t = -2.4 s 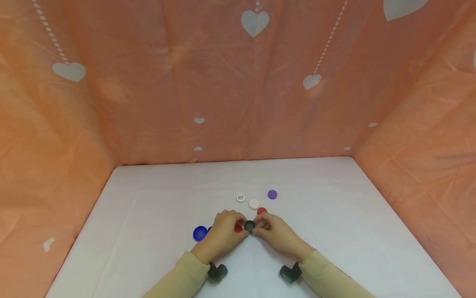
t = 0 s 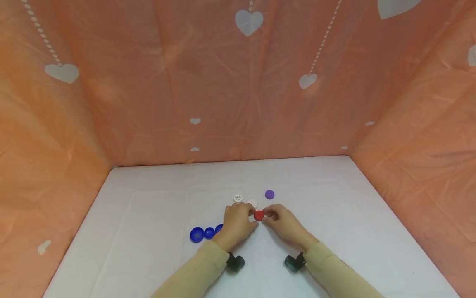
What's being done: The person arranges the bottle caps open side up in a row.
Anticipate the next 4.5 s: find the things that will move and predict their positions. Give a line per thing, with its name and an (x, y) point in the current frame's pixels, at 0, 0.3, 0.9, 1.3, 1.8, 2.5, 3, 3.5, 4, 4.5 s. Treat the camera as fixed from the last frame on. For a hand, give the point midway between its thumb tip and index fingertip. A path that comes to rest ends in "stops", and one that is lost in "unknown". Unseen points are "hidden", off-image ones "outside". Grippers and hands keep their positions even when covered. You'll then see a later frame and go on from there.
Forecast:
right hand: (261, 217) (260, 219) (259, 220) (259, 212) (252, 215) (254, 215) (255, 212) (253, 214) (251, 217) (253, 224)

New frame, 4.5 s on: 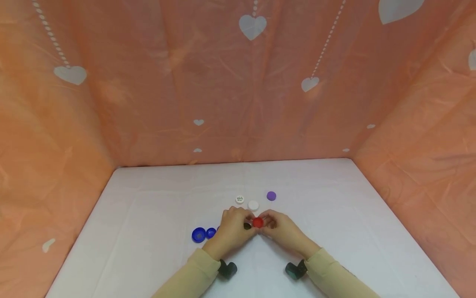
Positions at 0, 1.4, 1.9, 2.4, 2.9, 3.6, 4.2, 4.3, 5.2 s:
left hand: (255, 226) (253, 228) (246, 211) (246, 211) (245, 212) (245, 213) (246, 210) stops
right hand: (254, 226) (258, 227) (256, 209) (255, 208) (253, 210) (253, 212) (252, 208) stops

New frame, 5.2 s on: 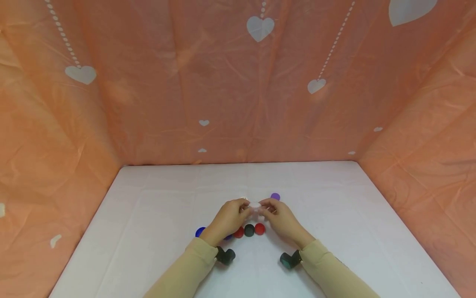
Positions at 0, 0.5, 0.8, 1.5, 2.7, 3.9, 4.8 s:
plain white bottle cap: (254, 205) (255, 206) (256, 206) (255, 206) (265, 213) (272, 225) (271, 229)
left hand: (249, 208) (249, 206) (249, 205) (248, 203) (259, 213) (265, 228) (261, 225)
right hand: (256, 208) (258, 207) (259, 206) (257, 207) (265, 215) (271, 229) (270, 226)

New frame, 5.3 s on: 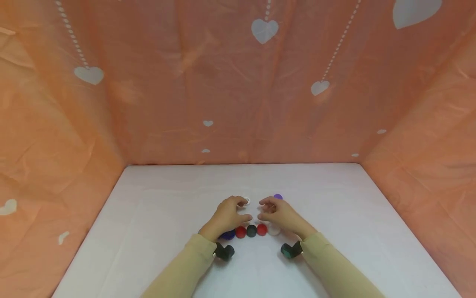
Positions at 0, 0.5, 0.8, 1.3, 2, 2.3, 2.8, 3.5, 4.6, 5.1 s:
left hand: (247, 210) (239, 206) (239, 207) (238, 208) (238, 208) (239, 208) (246, 207) (248, 206) (248, 200) (247, 201)
right hand: (256, 211) (246, 205) (245, 205) (244, 206) (243, 206) (243, 207) (248, 207) (251, 206) stops

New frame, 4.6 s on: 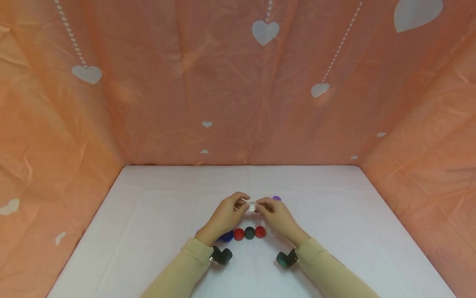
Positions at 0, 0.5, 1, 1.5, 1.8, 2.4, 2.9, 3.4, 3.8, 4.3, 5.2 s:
white bottle cap with printed top: (251, 206) (251, 207) (252, 206) (261, 210) (276, 217) (285, 227) (284, 230) stops
left hand: (246, 202) (245, 203) (248, 206) (259, 213) (272, 220) (281, 230) (279, 234) (278, 230) (267, 213) (265, 205) (263, 207)
right hand: (252, 207) (251, 208) (252, 209) (261, 213) (274, 220) (283, 230) (282, 232) (282, 232) (280, 215) (275, 200) (269, 205)

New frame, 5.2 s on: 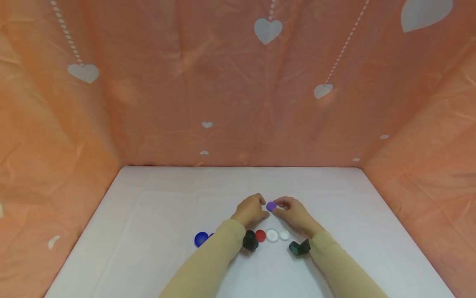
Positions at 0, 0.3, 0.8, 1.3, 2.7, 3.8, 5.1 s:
purple bottle cap: (271, 206) (270, 207) (269, 205) (269, 206) (269, 206) (268, 208) (294, 232)
left hand: (264, 210) (264, 211) (265, 209) (266, 209) (264, 206) (263, 207) (291, 233)
right hand: (270, 207) (269, 209) (269, 207) (269, 208) (270, 207) (269, 210) (293, 234)

